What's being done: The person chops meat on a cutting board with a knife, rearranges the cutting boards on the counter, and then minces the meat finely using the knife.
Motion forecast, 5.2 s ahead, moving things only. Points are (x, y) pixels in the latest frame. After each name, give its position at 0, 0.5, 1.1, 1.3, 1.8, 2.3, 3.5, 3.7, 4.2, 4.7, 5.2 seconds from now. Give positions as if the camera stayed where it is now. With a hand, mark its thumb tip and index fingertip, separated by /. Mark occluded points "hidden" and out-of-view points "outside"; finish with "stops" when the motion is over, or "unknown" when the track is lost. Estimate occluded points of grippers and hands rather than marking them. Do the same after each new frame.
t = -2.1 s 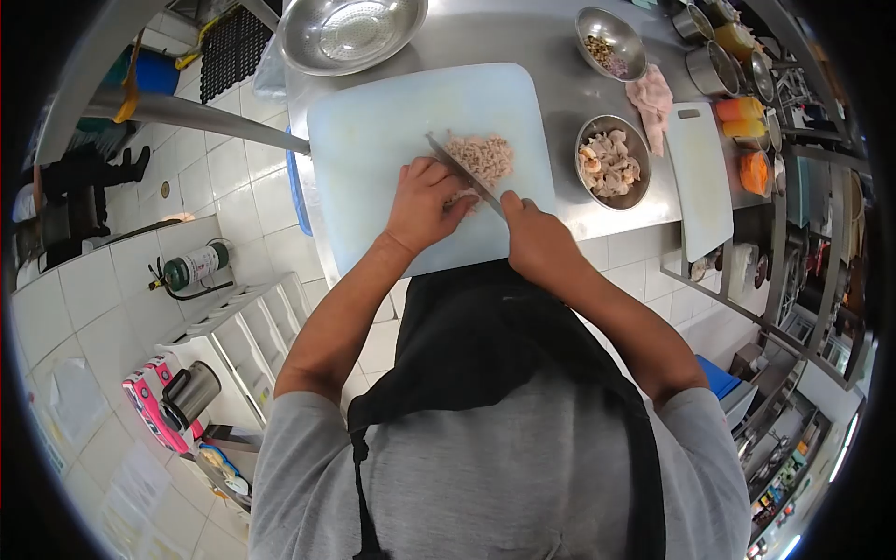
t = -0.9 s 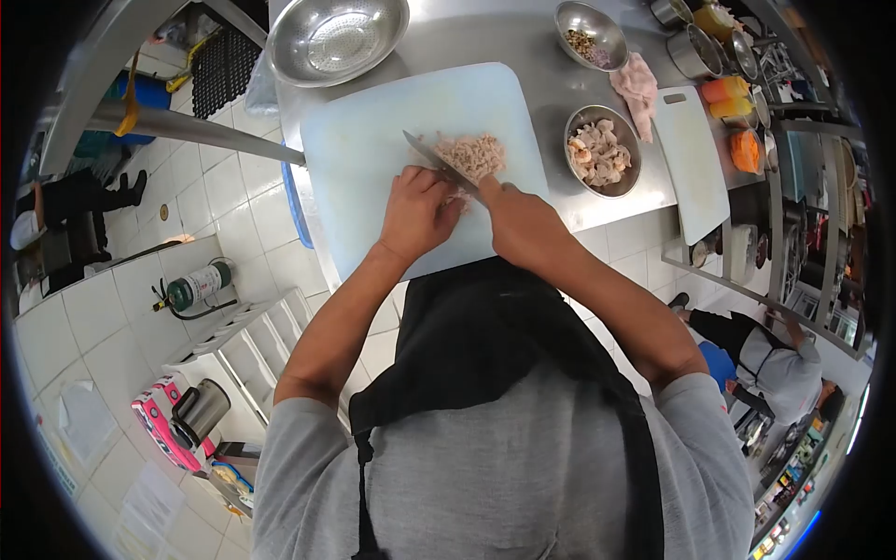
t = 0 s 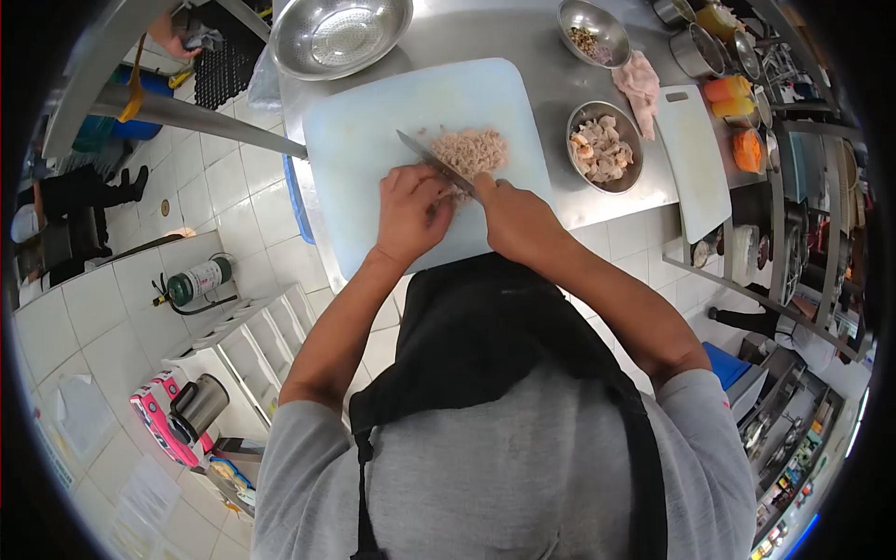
kitchen knife: (445, 168) (438, 176) (442, 175) (450, 181) (441, 179) (435, 186) (421, 184) (423, 186) (424, 192) (418, 197) (415, 199)
pile of chopped pink meat: (466, 158) (461, 161) (464, 158) (465, 161) (462, 160) (461, 163) (455, 163) (454, 164) stops
left hand: (445, 198)/(446, 186) (439, 199)/(431, 182) (441, 199)/(440, 194) (439, 195)/(437, 187) (436, 196)/(438, 190) (420, 201)/(424, 195) (418, 207)/(410, 191) (420, 203)/(412, 190) (411, 209)/(405, 200) (403, 208)/(403, 199) (420, 222)/(407, 202)
right hand: (498, 216)/(489, 193) (493, 219)/(484, 198) (499, 212)/(485, 190) (507, 227)/(496, 206) (501, 220)/(486, 195) (491, 228)/(482, 208) (485, 217)/(471, 195) (483, 226)/(472, 204) (487, 228)/(474, 207) (482, 233)/(469, 212) (483, 234)/(466, 213)

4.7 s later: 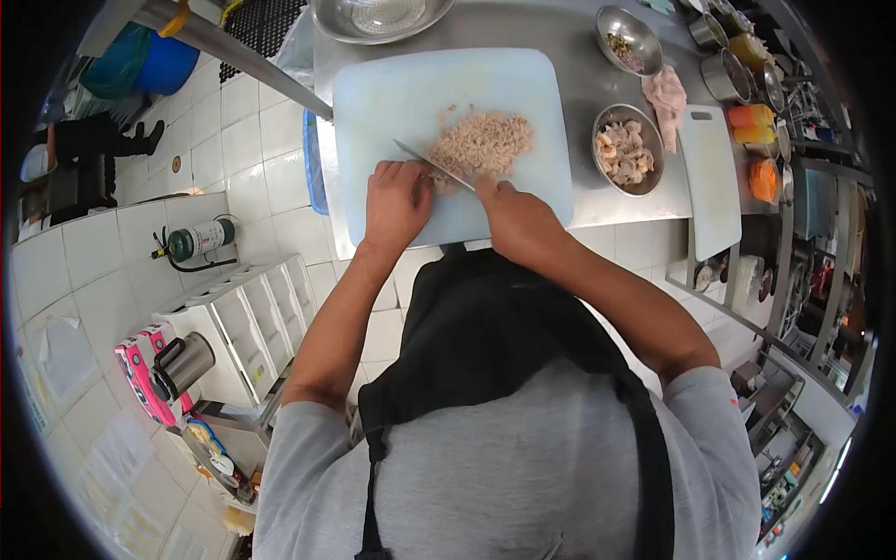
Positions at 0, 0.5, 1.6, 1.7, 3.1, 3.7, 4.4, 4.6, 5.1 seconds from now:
kitchen knife: (441, 169) (438, 170) (443, 187) (443, 188) (546, 132) (552, 184) (552, 173) stops
pile of chopped pink meat: (479, 146) (477, 146) (478, 148) (478, 148) (513, 145) (500, 148) (517, 152) (508, 163) (504, 166)
left hand: (424, 179)/(425, 170) (438, 195)/(428, 173) (421, 195)/(423, 190) (422, 194)/(425, 190) (508, 193)/(510, 124) (474, 203)/(498, 126) (515, 181)/(537, 130) (528, 156)/(543, 134) (525, 148)/(534, 140)
right hand: (501, 214)/(489, 191) (502, 213)/(487, 191) (506, 227)/(496, 208) (502, 225)/(492, 207) (578, 190)/(578, 171) (597, 229)/(589, 216) (546, 234)/(556, 221) stops

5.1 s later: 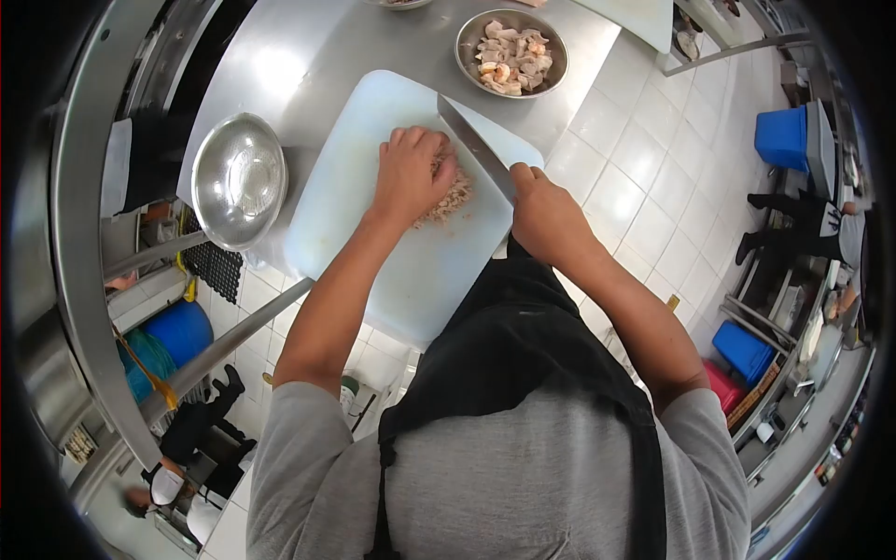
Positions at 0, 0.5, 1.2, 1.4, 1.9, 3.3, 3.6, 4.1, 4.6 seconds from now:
kitchen knife: (483, 154) (470, 159) (464, 163) (461, 159) (458, 165) (456, 156) (444, 158) (451, 166) (448, 168)
left hand: (442, 156)/(441, 142) (441, 159)/(440, 156) (439, 160)/(440, 156) (439, 161)/(439, 159) (435, 165)/(433, 163) (422, 152)/(423, 144) (427, 164)/(425, 155) (427, 177)/(425, 164) (446, 188)/(432, 175)
right hand: (527, 205)/(524, 187) (520, 214)/(518, 199) (510, 219)/(509, 207) (514, 216)/(514, 202) (508, 223)/(507, 209) (506, 206)/(503, 190) (501, 206)/(496, 189) (503, 218)/(501, 201) (499, 221)/(496, 205)

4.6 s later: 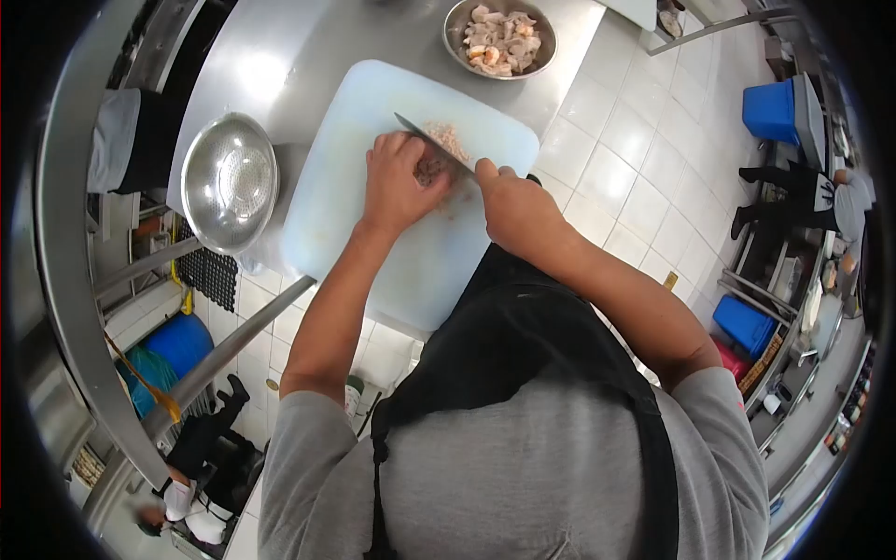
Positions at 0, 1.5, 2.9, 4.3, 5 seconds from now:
kitchen knife: (444, 153) (437, 156) (426, 154) (428, 158) (420, 160)
left hand: (442, 173)/(427, 160) (403, 155)/(399, 142) (426, 171)/(423, 165) (422, 180)/(419, 177) (408, 178)/(401, 168)
right hand: (498, 203)/(495, 187) (491, 206)/(486, 186) (484, 199)/(477, 178) (488, 205)/(481, 187) (483, 202)/(477, 186)

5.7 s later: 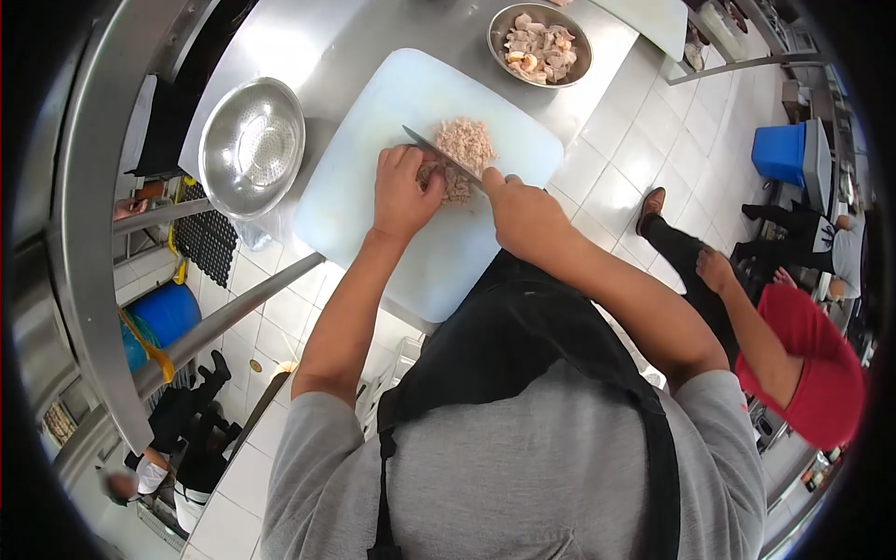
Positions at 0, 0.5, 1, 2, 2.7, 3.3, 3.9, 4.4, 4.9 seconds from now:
kitchen knife: (449, 162) (441, 157) (447, 162) (442, 166) (434, 172) (434, 182) (473, 159) (472, 152) (448, 159)
left hand: (435, 175)/(430, 164) (449, 186)/(436, 168) (406, 155)/(395, 143) (421, 179)/(421, 173) (418, 185)/(419, 183) (417, 193)/(416, 187) (456, 223)/(428, 155) (455, 181)/(425, 150) (436, 178)/(428, 163)
right hand: (501, 208)/(498, 190) (504, 200)/(495, 180) (505, 205)/(496, 185) (501, 201)/(495, 185) (499, 209)/(490, 192) (498, 219)/(489, 201) (518, 207)/(522, 192) (524, 201)/(521, 185) (502, 201)/(500, 186)

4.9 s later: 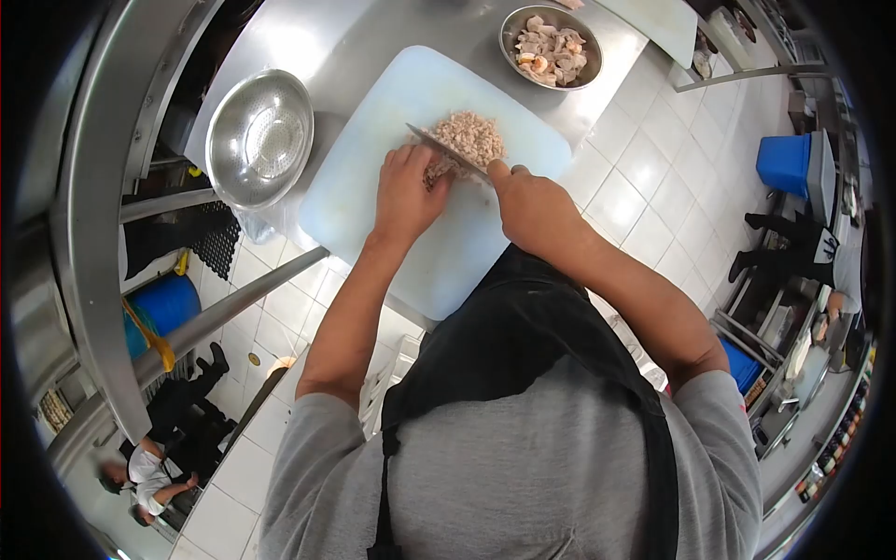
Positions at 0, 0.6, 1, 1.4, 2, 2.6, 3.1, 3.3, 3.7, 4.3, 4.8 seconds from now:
kitchen knife: (456, 157) (442, 168) (439, 171) (446, 178) (429, 175) (421, 187) (427, 200) (418, 198) (420, 214) (452, 165) (440, 176)
pile of chopped pink meat: (463, 144) (461, 147) (459, 149) (459, 152) (457, 151) (454, 154) (454, 154) (454, 154) (454, 154) (454, 153) (438, 163)
left hand: (444, 176)/(436, 160) (431, 182)/(428, 175) (432, 185)/(420, 179) (426, 190)/(411, 179) (423, 202)/(414, 183) (413, 201)/(409, 196) (405, 212)/(403, 200) (402, 215)/(397, 202) (394, 224)/(390, 217) (419, 184)/(408, 167) (434, 205)/(405, 194)
right hand: (509, 201)/(508, 186) (502, 207)/(497, 193) (503, 213)/(498, 199) (507, 223)/(501, 207) (495, 211)/(488, 197) (491, 218)/(480, 202) (485, 226)/(478, 213) (488, 224)/(480, 211) (485, 234)/(473, 221) (517, 190)/(505, 173) (517, 185)/(498, 170)

